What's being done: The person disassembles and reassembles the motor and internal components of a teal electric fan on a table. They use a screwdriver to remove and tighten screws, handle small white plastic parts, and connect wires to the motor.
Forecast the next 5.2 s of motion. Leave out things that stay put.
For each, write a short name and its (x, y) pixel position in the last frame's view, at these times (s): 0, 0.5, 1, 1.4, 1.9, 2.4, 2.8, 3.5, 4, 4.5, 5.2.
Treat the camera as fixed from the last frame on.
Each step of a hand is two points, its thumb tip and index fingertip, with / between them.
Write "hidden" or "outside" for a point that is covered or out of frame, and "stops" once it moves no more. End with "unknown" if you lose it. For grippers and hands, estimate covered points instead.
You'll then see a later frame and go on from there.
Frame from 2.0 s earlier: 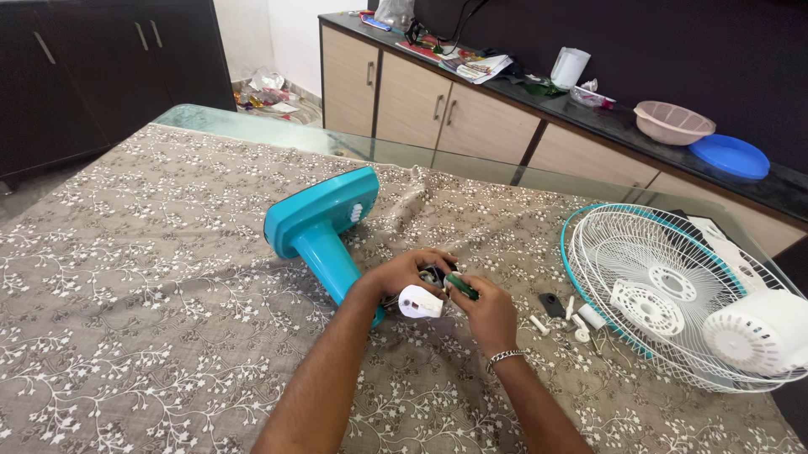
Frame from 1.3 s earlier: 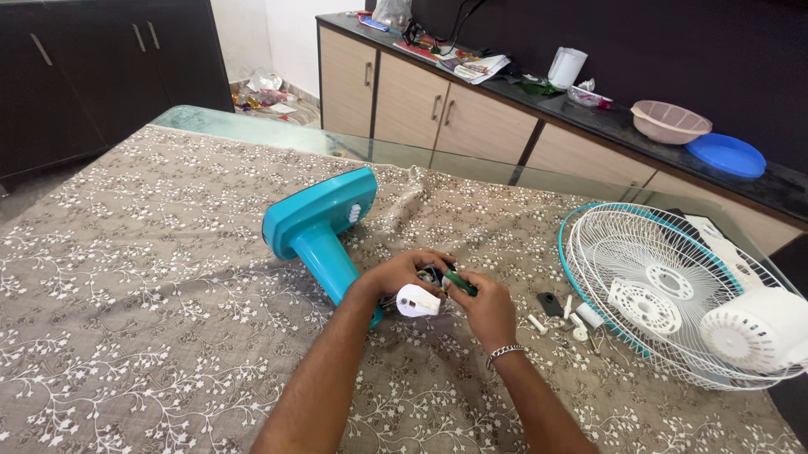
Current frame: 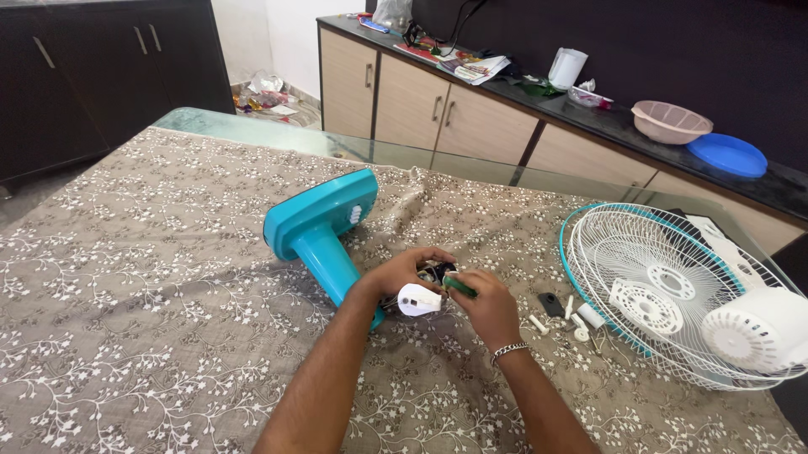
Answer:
green-handled screwdriver: (458, 286) (461, 287) (460, 284) (461, 287) (461, 284) (461, 285) (502, 276) (482, 274) (475, 279) (481, 283) (479, 285)
right hand: (448, 290)/(452, 276) (449, 290)/(454, 275) (447, 290)/(458, 281) (451, 288)/(455, 269) (451, 288)/(451, 270) (451, 285)/(456, 273) (508, 261)/(489, 274) (468, 276)/(465, 274) (461, 282)/(462, 278) stops

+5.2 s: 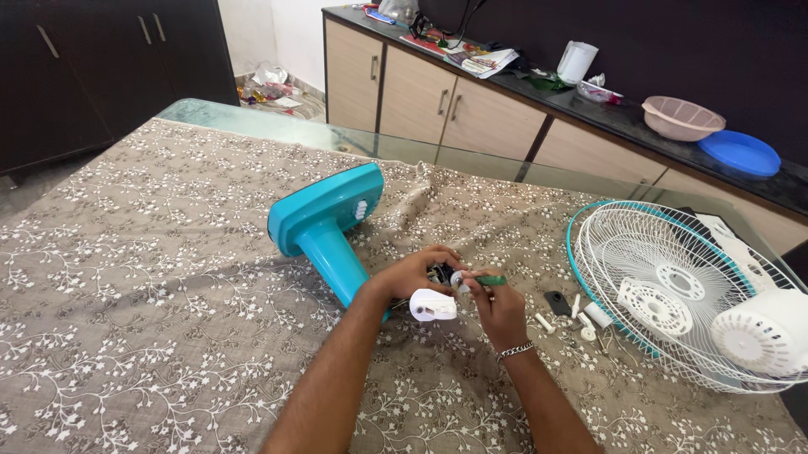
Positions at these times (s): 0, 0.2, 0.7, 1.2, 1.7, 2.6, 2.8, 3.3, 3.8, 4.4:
green-handled screwdriver: (485, 281) (480, 281) (472, 278) (471, 285) (471, 291) hidden hidden hidden (481, 295) hidden
right hand: (470, 282)/(470, 276) (465, 284)/(474, 262) (473, 286)/(478, 270) (469, 295)/(469, 289) (467, 301)/(470, 295) (476, 300)/(476, 292) (476, 297)/(479, 289) (474, 300)/(477, 290) (470, 301)/(488, 291) (469, 299)/(472, 286)

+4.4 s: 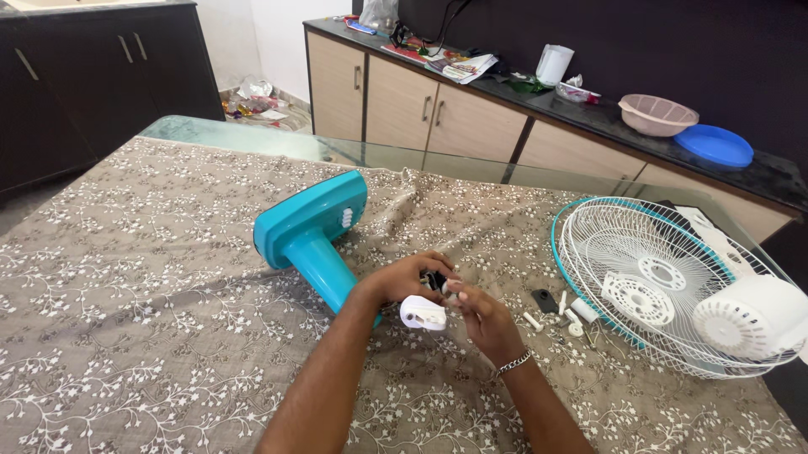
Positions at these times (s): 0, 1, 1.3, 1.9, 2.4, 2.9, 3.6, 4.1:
green-handled screwdriver: hidden hidden hidden (463, 297) (516, 274) (484, 289) (476, 300) (492, 296)
left hand: (440, 305)/(455, 280) (440, 306)/(455, 281) (441, 307)/(454, 283) (438, 304)/(454, 279) (437, 311)/(447, 258) (432, 330)/(451, 276) (417, 335)/(458, 277) (430, 303)/(406, 267)
right hand: (458, 303)/(460, 289) (461, 305)/(464, 292) (461, 302)/(467, 292) (454, 300)/(461, 299) (505, 270)/(500, 264) (474, 283)/(469, 294) (460, 299)/(455, 305) (481, 295)/(478, 289)

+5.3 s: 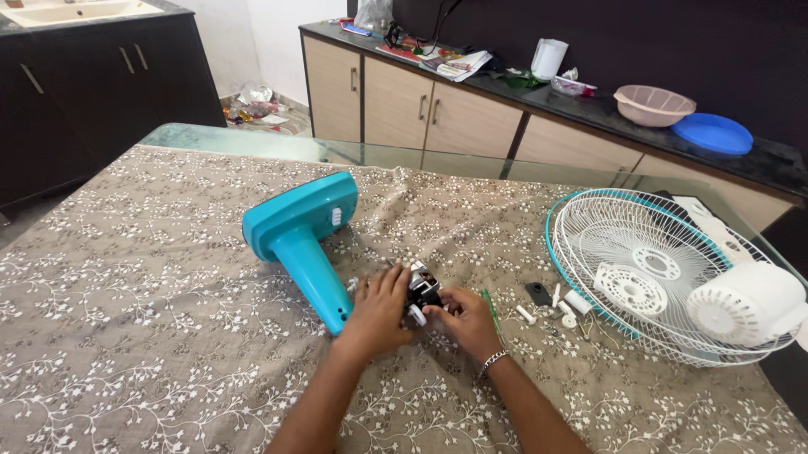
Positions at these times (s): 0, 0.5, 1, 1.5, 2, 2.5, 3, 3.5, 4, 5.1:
left hand: (419, 333)/(406, 265) (418, 306)/(421, 271) (416, 308)/(423, 270) (425, 316)/(423, 271) stops
right hand: (427, 312)/(436, 298) (428, 316)/(438, 305) (548, 301)/(549, 297) (556, 336)/(555, 328) (548, 330)/(545, 321) (544, 328)/(541, 321) (543, 324)/(541, 322) (543, 299)/(552, 294) (535, 301)/(542, 290) (539, 326)/(541, 325)

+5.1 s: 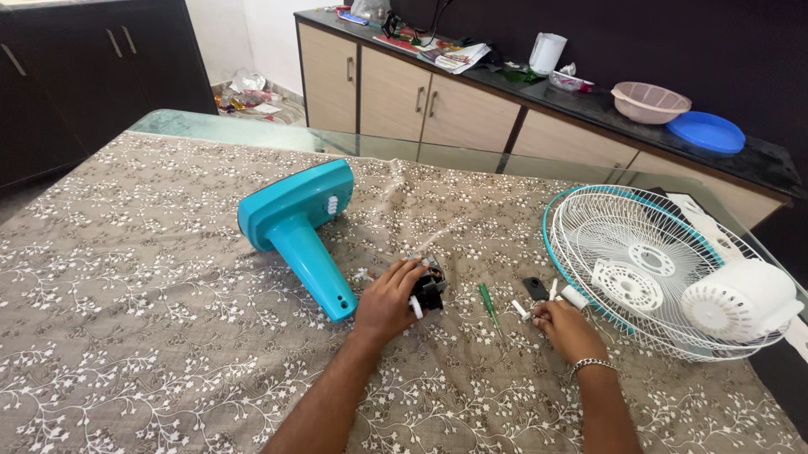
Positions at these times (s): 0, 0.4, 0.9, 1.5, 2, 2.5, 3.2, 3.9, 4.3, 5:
right hand: (535, 320)/(538, 319) (540, 319)/(540, 322) (540, 315)/(538, 314) (520, 299)/(522, 300) (524, 297)/(524, 296) (544, 318)/(544, 317) (497, 289)/(498, 275) (426, 288)/(430, 279) (431, 286)/(437, 278) (422, 284)/(423, 278)

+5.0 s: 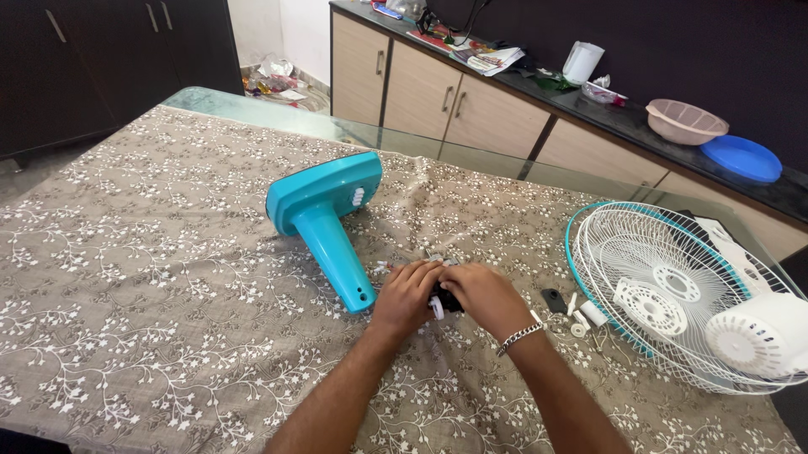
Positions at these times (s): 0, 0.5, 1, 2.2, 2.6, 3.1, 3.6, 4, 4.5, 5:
green-handled screwdriver: hidden hidden hidden (505, 288) (474, 307) (450, 314) (451, 311) (446, 304) (440, 293) (440, 295)
fan motor assembly with white bracket: (442, 294) (438, 293) (437, 294) (444, 278) stops
left hand: (435, 305)/(440, 266) (439, 305)/(439, 260) (438, 307)/(438, 255) (438, 303)/(432, 265) (436, 303)/(432, 267) (437, 301)/(432, 269) (438, 300)/(431, 267) (432, 293)/(432, 266) (429, 289)/(432, 266) (433, 299)/(428, 267)
right hand: (445, 285)/(446, 279) (443, 287)/(449, 288) (438, 286)/(443, 282) (502, 298)/(504, 293) (465, 309)/(474, 296) (443, 316)/(450, 305) (447, 314)/(453, 303) (439, 315)/(435, 309) (435, 325)/(432, 322) (438, 327)/(431, 321)

